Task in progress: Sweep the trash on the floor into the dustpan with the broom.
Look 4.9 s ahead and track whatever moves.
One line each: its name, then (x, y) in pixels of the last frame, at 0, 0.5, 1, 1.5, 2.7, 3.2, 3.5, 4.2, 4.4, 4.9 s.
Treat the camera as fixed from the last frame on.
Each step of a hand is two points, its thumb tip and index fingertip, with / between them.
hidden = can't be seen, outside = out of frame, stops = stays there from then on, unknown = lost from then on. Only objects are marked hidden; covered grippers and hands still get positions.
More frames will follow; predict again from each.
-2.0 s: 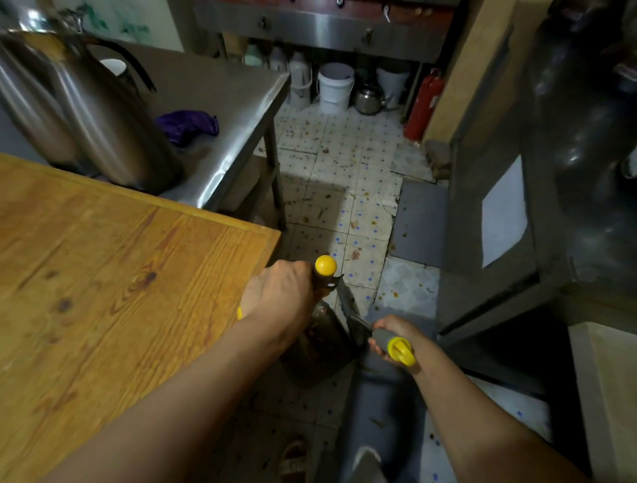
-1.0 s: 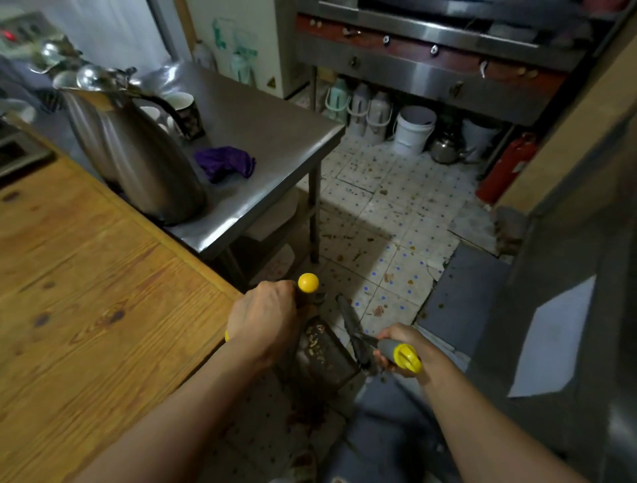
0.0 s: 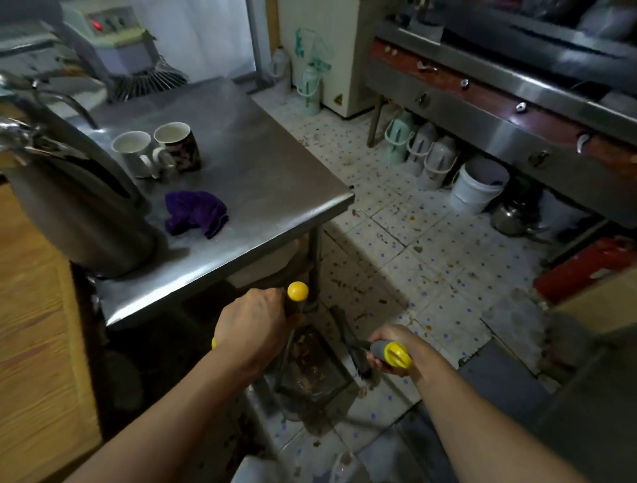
gray dustpan with yellow-tipped long handle: (307, 367) (316, 309) (329, 278) (385, 283) (340, 422) (267, 407) (264, 404) (329, 425) (329, 430) (272, 407)
gray broom with yellow handle loop: (360, 345) (356, 306) (360, 281) (384, 267) (269, 362) (234, 336) (230, 340) (273, 370) (266, 366) (237, 345)
pile of brown food scraps: hidden hidden hidden hidden (296, 430) (250, 404) (250, 404) (289, 436) (247, 407) (247, 407)
left hand: (304, 307)/(285, 306) (311, 260)/(294, 265) (318, 243)/(303, 247) (345, 261)/(336, 274) (281, 441)/(296, 467) (208, 429)/(211, 457) (211, 421)/(210, 449) (275, 446)/(274, 478) (274, 447)/(268, 482) (215, 429)/(214, 460)
right hand: (372, 343)/(371, 349) (363, 299)/(364, 301) (360, 275)/(361, 276) (368, 264)/(374, 263) (287, 366)/(280, 350) (243, 341)/(241, 334) (237, 345)/(240, 337) (283, 359)/(283, 350) (279, 355)/(279, 349) (247, 342)/(248, 339)

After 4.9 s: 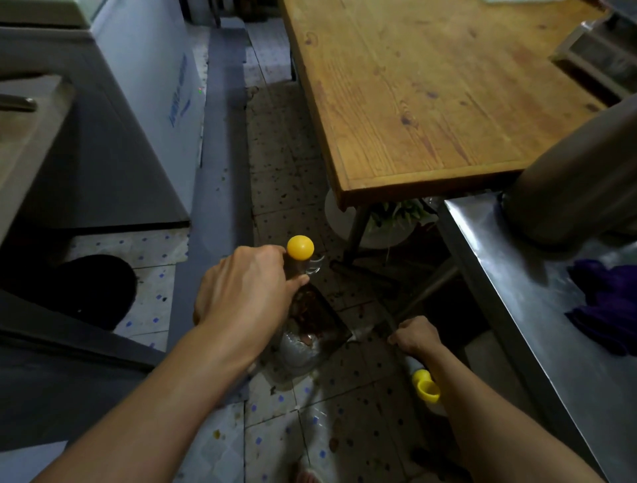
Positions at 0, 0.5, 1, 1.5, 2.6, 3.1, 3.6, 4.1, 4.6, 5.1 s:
gray dustpan with yellow-tipped long handle: (307, 333) (330, 331) (321, 365) (336, 352) (307, 413) (307, 406) (226, 441) (276, 323) (311, 254) (285, 260)
gray broom with yellow handle loop: (392, 325) (392, 332) (382, 353) (398, 335) (390, 368) (380, 370) (348, 359) (368, 315) (385, 297) (361, 312)
left hand: (311, 264)/(285, 259) (337, 269)/(314, 269) (323, 289)/(296, 294) (329, 278)/(298, 291) (300, 323)/(263, 344) (300, 308)/(262, 330) (248, 308)/(187, 333) (288, 239)/(251, 242) (312, 199)/(279, 203) (293, 217)/(258, 220)
right hand: (392, 336)/(395, 339) (393, 343)/(396, 346) (387, 368)/(391, 371) (397, 349)/(403, 343) (393, 386)/(401, 375) (378, 389)/(379, 391) (344, 342)/(345, 353) (356, 322)/(357, 324) (373, 296)/(375, 305) (336, 319)/(357, 323)

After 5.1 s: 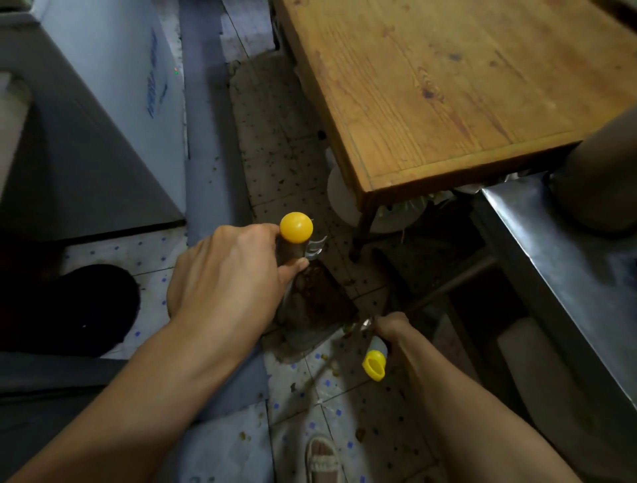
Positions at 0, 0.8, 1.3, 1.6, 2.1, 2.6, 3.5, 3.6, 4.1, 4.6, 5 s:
gray dustpan with yellow-tipped long handle: (314, 307) (233, 447) outside outside outside (211, 331) outside outside outside (284, 380) (286, 433)
gray broom with yellow handle loop: (386, 317) (338, 362) (366, 365) (355, 400) (338, 368) (316, 266) (330, 353) (332, 376) (344, 331) (334, 281) (338, 323)
pile of brown food scraps: (322, 295) (289, 334) (223, 443) (245, 432) (185, 454) (219, 318) (270, 345) (273, 362) (299, 333) stops
left hand: (315, 245)/(274, 261) (248, 336)/(202, 349) (231, 365)/(179, 377) (241, 375)/(190, 391) (148, 391)/(114, 379) (200, 255)/(171, 260) (198, 380)/(147, 403) (194, 437)/(150, 448) (235, 422)/(194, 411) (269, 312)/(238, 312) (268, 352)/(232, 368)
right hand: (360, 327)/(382, 327) (339, 393)/(353, 379) (362, 393)/(378, 394) (359, 433)/(370, 427) (341, 394)/(354, 391) (310, 282)/(323, 284) (345, 365)/(352, 361) (352, 384)/(352, 375) (353, 350)/(357, 343) (336, 291)/(348, 292) (350, 333)/(360, 329)

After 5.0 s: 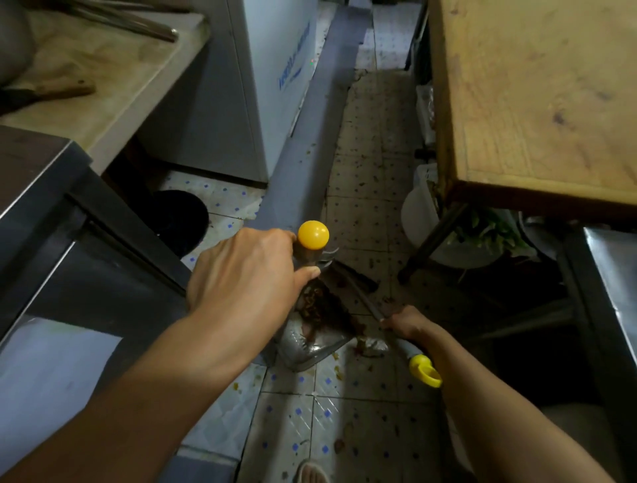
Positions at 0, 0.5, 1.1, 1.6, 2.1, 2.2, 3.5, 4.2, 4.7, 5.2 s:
gray dustpan with yellow-tipped long handle: (314, 329) (267, 413) (300, 317) (302, 335) (297, 339) (296, 339) (256, 391) outside outside outside
gray broom with yellow handle loop: (372, 309) (379, 326) (373, 283) (382, 289) (399, 303) (400, 303) (367, 315) (337, 482) outside (426, 480)
pile of brown food scraps: (326, 307) (326, 307) (326, 307) (326, 307) (326, 307) (326, 307) (326, 307) (302, 440) outside outside
left hand: (327, 256)/(292, 256) (285, 303)/(253, 288) (321, 246)/(291, 245) (322, 241)/(285, 242) (317, 242)/(282, 241) (313, 242)/(281, 239) (266, 300)/(233, 304) outside outside outside
right hand: (380, 321)/(390, 325) (389, 340)/(392, 347) (379, 292)/(383, 301) (392, 293)/(395, 300) (402, 314)/(409, 323) (401, 316)/(411, 325) (366, 328)/(375, 331) outside outside outside

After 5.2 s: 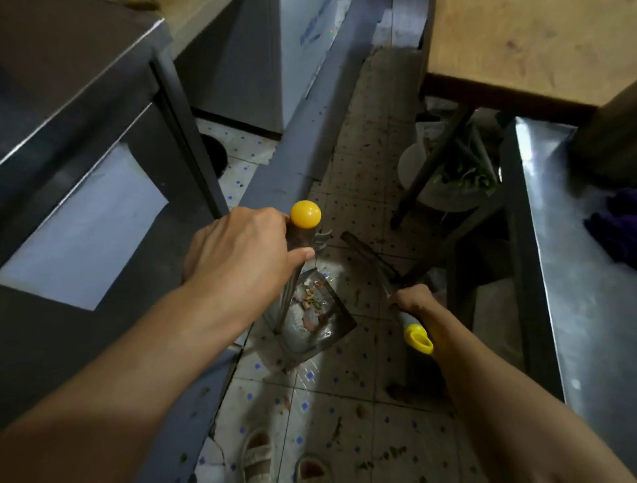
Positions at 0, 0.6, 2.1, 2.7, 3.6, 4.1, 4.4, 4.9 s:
gray dustpan with yellow-tipped long handle: (311, 315) (281, 448) outside outside outside outside outside hidden
gray broom with yellow handle loop: (386, 285) (352, 363) (303, 324) (316, 422) outside (415, 482) outside outside
pile of brown food scraps: (317, 291) (301, 364) (246, 396) outside outside outside outside outside
left hand: (321, 239)/(286, 242) (277, 348)/(241, 338) (156, 447)/(119, 454) outside outside outside unknown
right hand: (386, 297)/(400, 304) (358, 383)/(371, 381) (308, 341)/(320, 326) (335, 443)/(341, 418) outside outside outside outside

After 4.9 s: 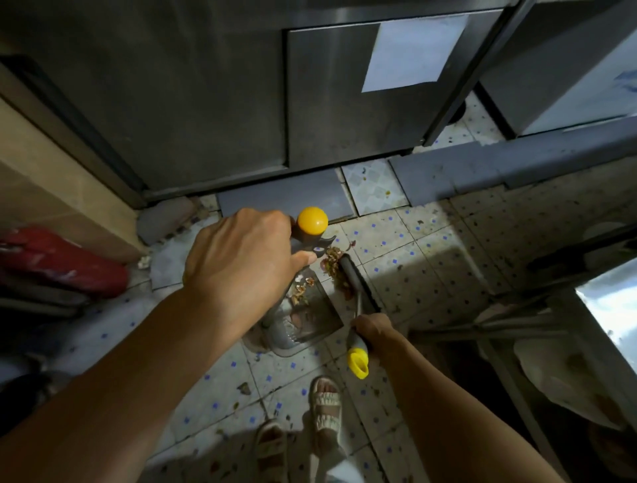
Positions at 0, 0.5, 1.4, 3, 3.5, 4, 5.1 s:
gray dustpan with yellow-tipped long handle: (300, 313) (256, 393) outside (268, 384) (305, 337) (295, 408) outside
gray broom with yellow handle loop: (358, 307) (346, 342) (400, 400) (353, 281) (358, 269) (334, 315) (350, 455)
pile of brown food scraps: (334, 267) (311, 320) (314, 296) (314, 296) (314, 296) (316, 324) outside
left hand: (322, 243)/(281, 247) (292, 303)/(243, 313) (366, 393)/(332, 395) (264, 304)/(220, 338) (285, 286)/(254, 313) (274, 342)/(242, 375) outside
right hand: (356, 326)/(356, 329) (348, 366)/(355, 367) (392, 408)/(383, 405) (347, 295)/(349, 295) (352, 280)/(352, 277) (331, 338)/(332, 326) (360, 479)/(357, 458)

